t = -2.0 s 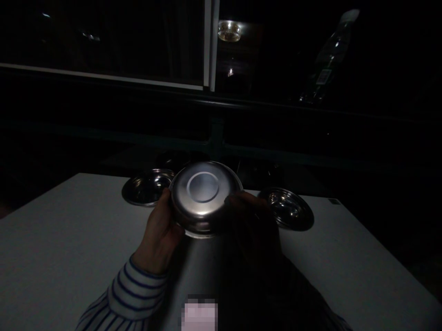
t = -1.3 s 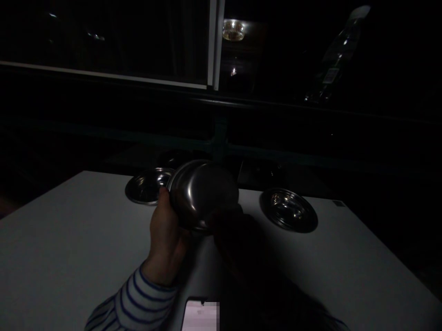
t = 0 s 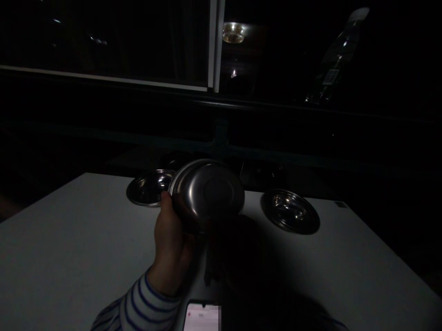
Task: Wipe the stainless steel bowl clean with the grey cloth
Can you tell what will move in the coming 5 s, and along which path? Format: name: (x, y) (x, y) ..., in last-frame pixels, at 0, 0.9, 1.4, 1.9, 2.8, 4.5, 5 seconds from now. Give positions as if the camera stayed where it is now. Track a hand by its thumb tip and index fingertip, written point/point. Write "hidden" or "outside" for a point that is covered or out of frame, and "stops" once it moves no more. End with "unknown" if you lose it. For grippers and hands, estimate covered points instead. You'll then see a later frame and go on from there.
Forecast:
stainless steel bowl: (207, 195) (213, 196) (212, 197) (201, 192) (209, 192) (221, 207) (222, 214)
left hand: (167, 191)/(181, 184) (177, 189)/(195, 196) (175, 191)/(197, 202) (159, 188)/(177, 182) (162, 184)/(181, 179) (191, 188)/(202, 206) (197, 188)/(205, 205)
right hand: (218, 235)/(206, 219) (208, 251)/(206, 230) (206, 245)/(206, 225) (207, 243)/(207, 224) unknown

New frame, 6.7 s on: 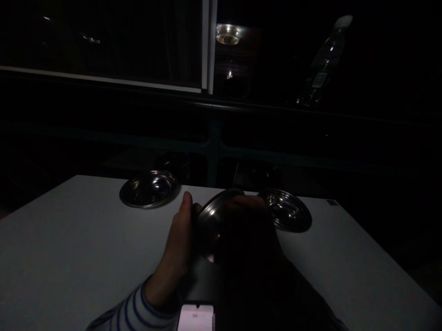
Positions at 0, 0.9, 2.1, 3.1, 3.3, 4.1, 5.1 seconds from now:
stainless steel bowl: (221, 223) (216, 218) (217, 222) (221, 224) (209, 213) (206, 206) (208, 204)
left hand: (190, 191)/(199, 224) (192, 196)/(199, 200) (201, 196)/(203, 205) (194, 195)/(199, 198) (187, 193)/(192, 194) (175, 191)/(185, 187) (177, 197)/(188, 190)
right hand: (213, 238)/(218, 213) (227, 218)/(216, 211) unknown

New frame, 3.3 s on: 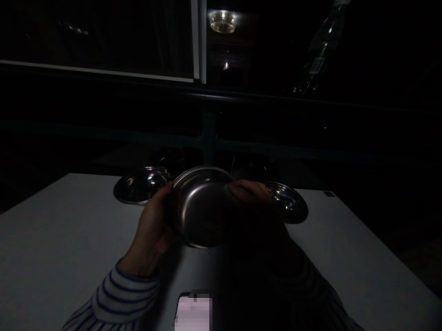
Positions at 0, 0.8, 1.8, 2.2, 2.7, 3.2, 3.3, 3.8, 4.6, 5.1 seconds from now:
stainless steel bowl: (204, 207) (200, 200) (203, 198) (199, 196) (216, 209) (209, 202) (205, 198) (196, 192) (206, 204) (207, 205)
grey cloth: hidden hidden (204, 248) (203, 250) (204, 265) (203, 260) hidden hidden hidden hidden
left hand: (180, 187)/(186, 188) (168, 185)/(178, 181) (171, 192)/(182, 184) (167, 190)/(178, 183) (185, 195)/(198, 204) (175, 190)/(186, 190) (173, 189)/(183, 186) (159, 185)/(170, 180) (173, 186)/(185, 188) (173, 184)/(186, 188)
right hand: (233, 205)/(225, 191) (232, 206)/(225, 192) (212, 231)/(202, 216) (210, 233)/(198, 218) (219, 221)/(207, 204) (206, 240)/(184, 233) (204, 242)/(180, 235) (229, 224)/(215, 206) (223, 228)/(212, 209) (222, 228)/(211, 211)

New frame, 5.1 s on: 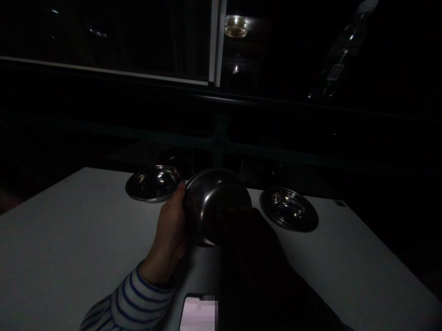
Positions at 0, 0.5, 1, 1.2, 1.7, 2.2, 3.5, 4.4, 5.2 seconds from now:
stainless steel bowl: (218, 207) (217, 209) (215, 207) (216, 208) (217, 209) (219, 203) (217, 207) (211, 197) (214, 197)
left hand: (186, 184)/(197, 189) (189, 184)/(198, 191) (188, 184)/(197, 191) (189, 184)/(198, 191) (189, 186)/(200, 191) (186, 185)/(195, 184) (189, 185)/(199, 188) (180, 182)/(191, 180) (179, 181)/(191, 178)
right hand: (233, 230)/(222, 212) (234, 225)/(226, 210) (232, 224)/(223, 209) (236, 222)/(226, 206) (234, 224)/(226, 208) (245, 224)/(237, 207) (232, 226)/(223, 211) (221, 235)/(211, 223) (228, 231)/(218, 217)

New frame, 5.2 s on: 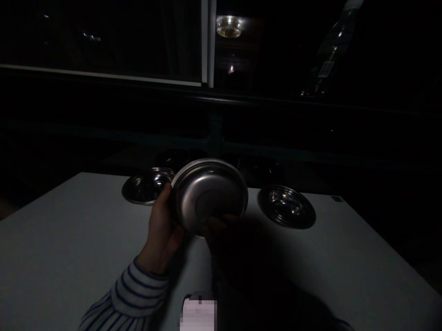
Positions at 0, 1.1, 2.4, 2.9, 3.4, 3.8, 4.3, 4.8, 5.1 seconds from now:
stainless steel bowl: (209, 198) (212, 204) (207, 201) (209, 205) (211, 209) (209, 205) (212, 201) (214, 215) (217, 215)
grey cloth: hidden (222, 248) (224, 248) (221, 207) (223, 197) (217, 206) (207, 214) (220, 200) (203, 214)
left hand: (173, 183)/(186, 180) (183, 186)/(192, 188) (177, 186)/(187, 184) (180, 188)/(190, 186) (182, 190)/(195, 190) (181, 190)/(192, 188) (182, 188)/(194, 187) (191, 191)/(201, 196) (187, 189)/(200, 208)
right hand: (223, 231)/(213, 218) (230, 223)/(220, 208) (228, 223)/(220, 208) (226, 226)/(220, 198) (226, 213)/(226, 190) (219, 221)/(217, 194) (212, 234)/(208, 206) (215, 220)/(214, 197) (204, 236)/(199, 215)

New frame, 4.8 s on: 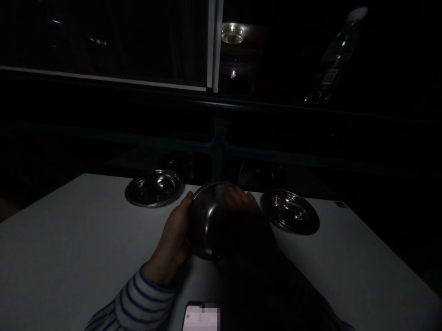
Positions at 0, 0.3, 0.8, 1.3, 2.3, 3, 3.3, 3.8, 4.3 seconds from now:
stainless steel bowl: (218, 220) (222, 219) (225, 220) (222, 223) (216, 217) (224, 227) (214, 214) (208, 207) hidden
grey cloth: (224, 204) (208, 219) (214, 215) (247, 196) (196, 228) (211, 221) (202, 221) (212, 229) (211, 222)
left hand: (195, 194)/(205, 200) (192, 192)/(205, 213) (190, 194)/(204, 219) (193, 193)/(204, 209) (191, 201)/(198, 202) (201, 205)/(208, 209) (190, 201)/(195, 199) (184, 200)/(191, 195) unknown
right hand: (219, 225)/(218, 201) (208, 241)/(203, 219) (206, 247)/(201, 225) (243, 212)/(241, 193) (200, 259)/(190, 243) (212, 235)/(210, 211) (202, 251)/(194, 234) (206, 245)/(195, 231) (209, 240)/(202, 228)

